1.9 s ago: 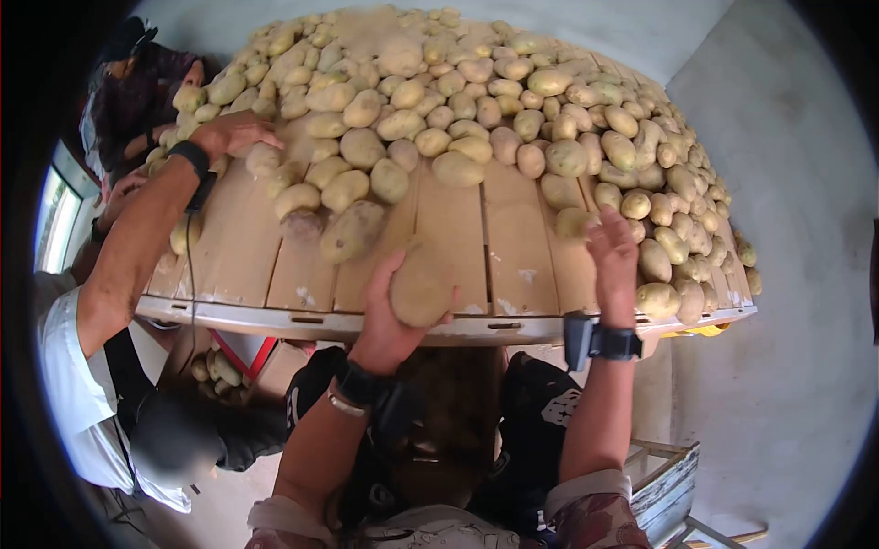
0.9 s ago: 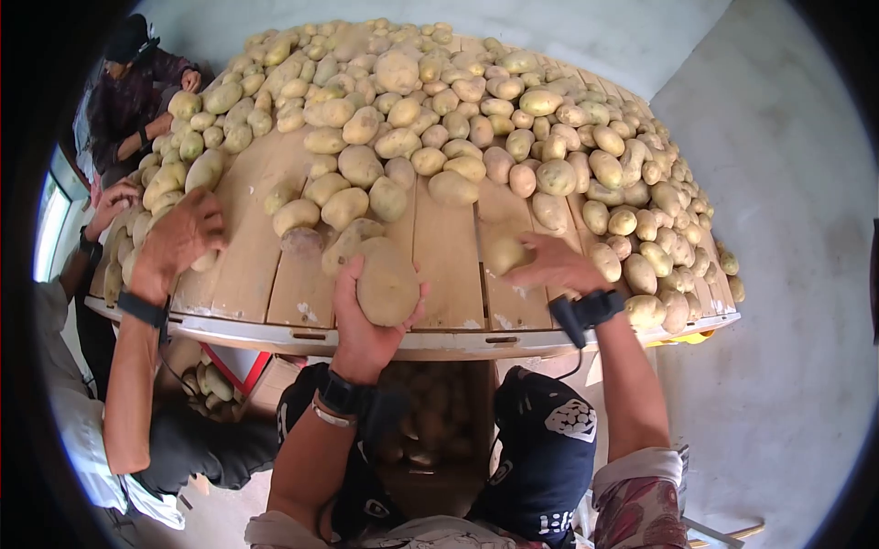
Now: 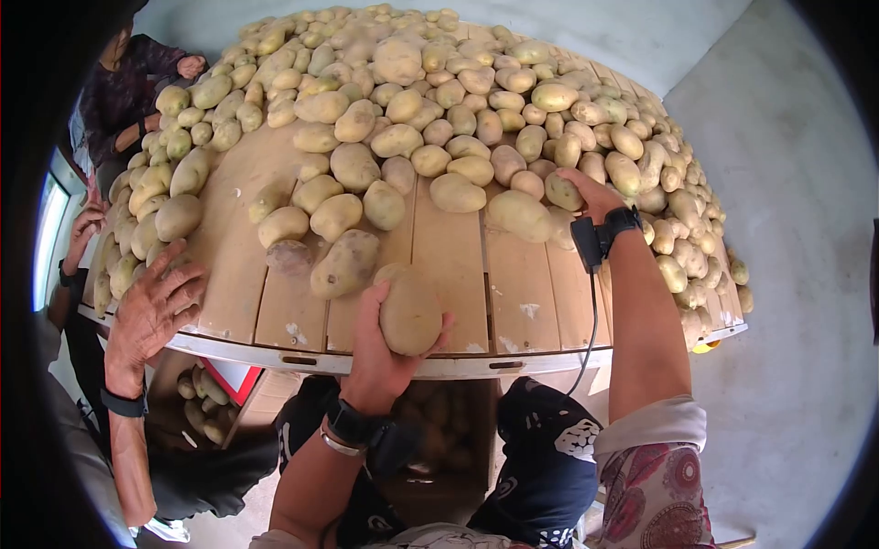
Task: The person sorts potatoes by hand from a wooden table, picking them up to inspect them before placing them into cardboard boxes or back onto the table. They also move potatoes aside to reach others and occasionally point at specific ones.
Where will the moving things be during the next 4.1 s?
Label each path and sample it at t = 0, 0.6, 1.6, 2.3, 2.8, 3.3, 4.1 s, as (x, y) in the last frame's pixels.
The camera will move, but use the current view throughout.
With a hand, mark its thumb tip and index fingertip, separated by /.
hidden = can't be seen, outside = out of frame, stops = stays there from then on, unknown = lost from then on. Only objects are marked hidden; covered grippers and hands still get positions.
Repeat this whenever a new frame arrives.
large tan potato: (411, 312) (411, 315) (384, 304) (388, 297) (406, 316) (419, 331) (398, 324)
round greenish potato: (563, 189) (506, 208) (419, 255) stops
oblong pale speckled potato: (560, 229) (522, 260) (477, 280) stops
oval pinkish potato: (507, 165) (507, 165) (507, 163) (470, 155) (505, 197) (515, 210) (515, 210)
left hand: (379, 278)/(416, 281) (383, 281)/(418, 283) (349, 278)/(391, 272) (357, 274)/(399, 271) (377, 293)/(415, 287) (393, 309)/(433, 303) (369, 300)/(415, 298)
right hand: (553, 172)/(559, 172) (509, 197)/(509, 200) (493, 144)/(498, 140) (454, 150)/(484, 158) (470, 168)/(482, 171) (458, 162)/(458, 136) (372, 138)/(392, 128)

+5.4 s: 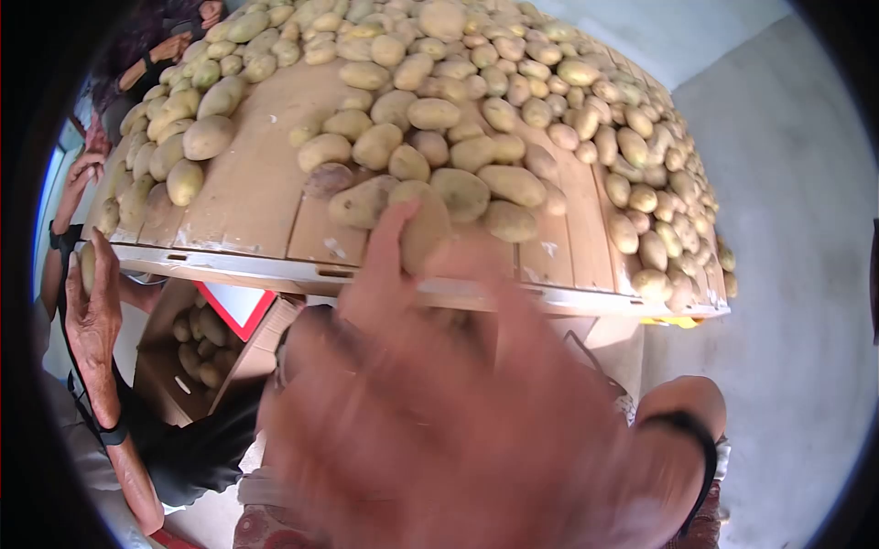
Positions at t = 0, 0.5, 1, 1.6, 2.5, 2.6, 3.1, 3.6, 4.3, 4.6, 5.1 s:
large tan potato: (423, 226) (430, 237) (466, 238) (492, 241) (507, 226) (518, 235) (550, 230) (557, 234) (506, 267) (513, 276) (479, 257)
left hand: (451, 219)/(444, 217) (429, 217)/(441, 207) (447, 199)/(491, 199) (491, 221)/(494, 203) (513, 242)/(491, 189) (529, 256)/(517, 195) (481, 213)/(507, 204) (497, 230)/(515, 241) (471, 215)/(525, 251) (484, 218)/(515, 214) (468, 218)/(508, 216)
right hand: (382, 432)/(353, 342) outside/(463, 490) (589, 220)/(572, 207) (533, 207)/(509, 195) (547, 227)/(510, 198) (552, 223)/(509, 202) (603, 203)/(552, 182) (607, 232)/(564, 190) (514, 283)/(493, 233) (530, 257)/(508, 232) (642, 206)/(621, 197)

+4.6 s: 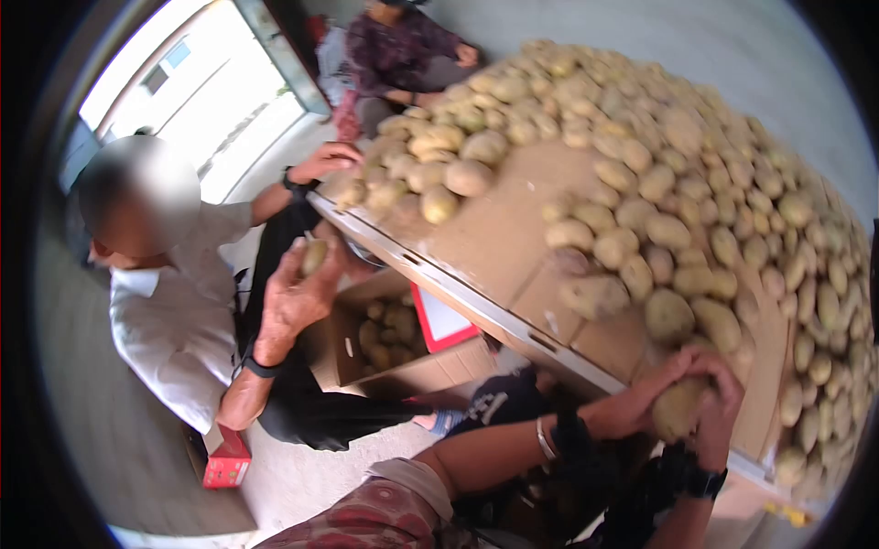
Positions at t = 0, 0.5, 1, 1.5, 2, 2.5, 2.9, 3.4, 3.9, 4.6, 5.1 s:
large tan potato: (680, 408) (661, 380) (647, 451) (622, 477) hidden hidden hidden hidden hidden hidden hidden
oblong pale speckled potato: (698, 351) (698, 351) (698, 351) (698, 351) (698, 351) (694, 353) (686, 348) (683, 343) (702, 364) (691, 365) (707, 373)
left hand: (678, 347)/(705, 352) (666, 343)/(698, 352) (676, 440)/(697, 405) (658, 342)/(670, 337) (644, 348)/(654, 340) (646, 341)/(657, 329) (638, 326)/(647, 321) (664, 358)/(671, 345) (667, 350)/(669, 344) (675, 356)/(677, 351) (664, 321)/(674, 293)
right hand: (698, 395)/(692, 367) (811, 374)/(798, 361) (823, 392)/(811, 382) (819, 387)/(804, 372) (803, 373)/(794, 367) (721, 364)/(727, 353) (712, 364)/(725, 357) (699, 373)/(714, 373) (696, 387)/(719, 365) (676, 379)/(703, 349) (723, 365)/(720, 359)

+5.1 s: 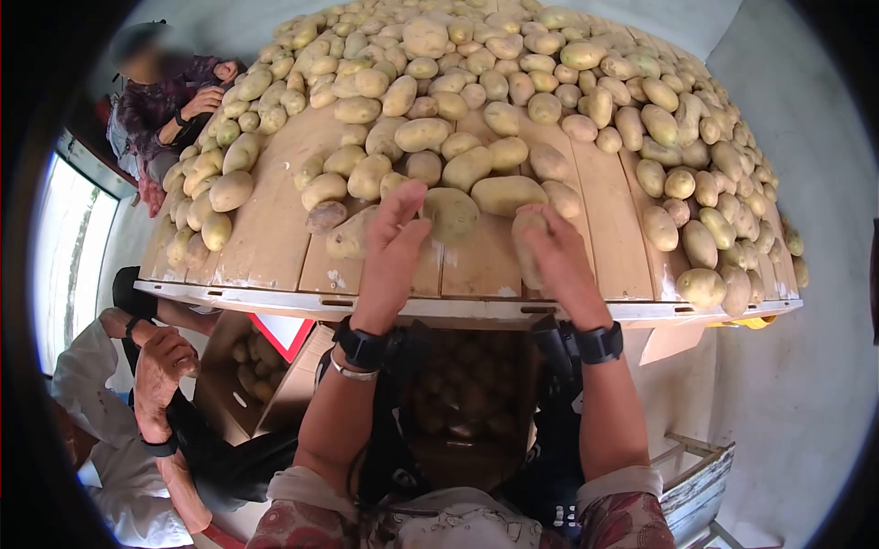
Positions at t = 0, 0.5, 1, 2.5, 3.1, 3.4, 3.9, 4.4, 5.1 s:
round greenish potato: (449, 214) (456, 213) (458, 215) (437, 238) (460, 245) (453, 253) (449, 258) (450, 264) (428, 280)
oblong pale speckled potato: (530, 244) (552, 240) (537, 244) (530, 258) (543, 244) (532, 243) (516, 247) (518, 249) (509, 255)
left hand: (419, 220)/(420, 188) (449, 233)/(453, 189) (455, 243)/(473, 188) (399, 216)/(426, 208) (407, 217)/(441, 205) (404, 213)/(442, 215) (401, 215)/(430, 220) (410, 224)/(425, 224) (386, 246)/(414, 249)
right hand: (523, 229)/(524, 224) (573, 199)/(551, 196) (564, 205)/(536, 205) (548, 211)/(514, 216) (557, 202)/(525, 199) (537, 205)/(511, 206) (503, 221)/(487, 212) (516, 216)/(490, 211) (508, 216)/(484, 217)

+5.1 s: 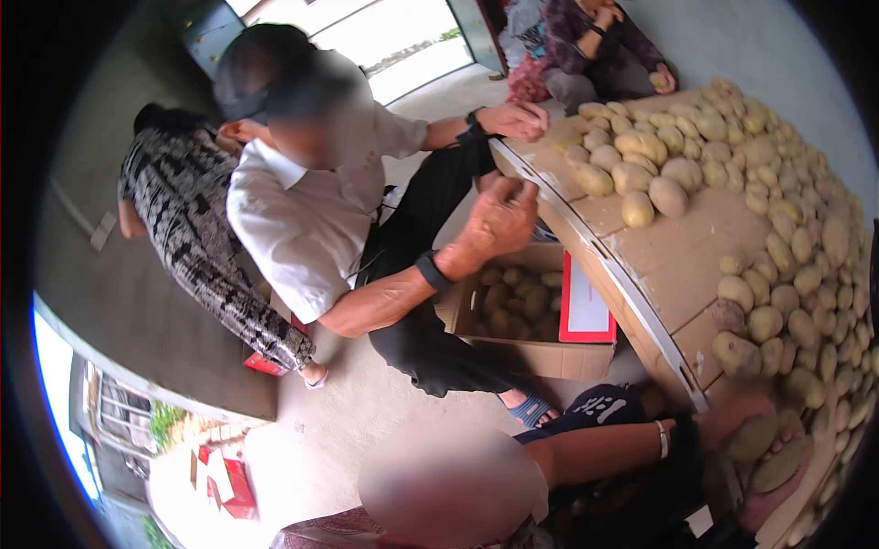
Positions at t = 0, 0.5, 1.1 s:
round greenish potato: (751, 438) (682, 434) (638, 447)
oblong pale speckled potato: (777, 467) (755, 525) outside
left hand: (776, 407)/(781, 425) (705, 397)/(718, 416) (655, 402)/(674, 437)
right hand: (803, 449)/(798, 436) (790, 500)/(791, 488) outside

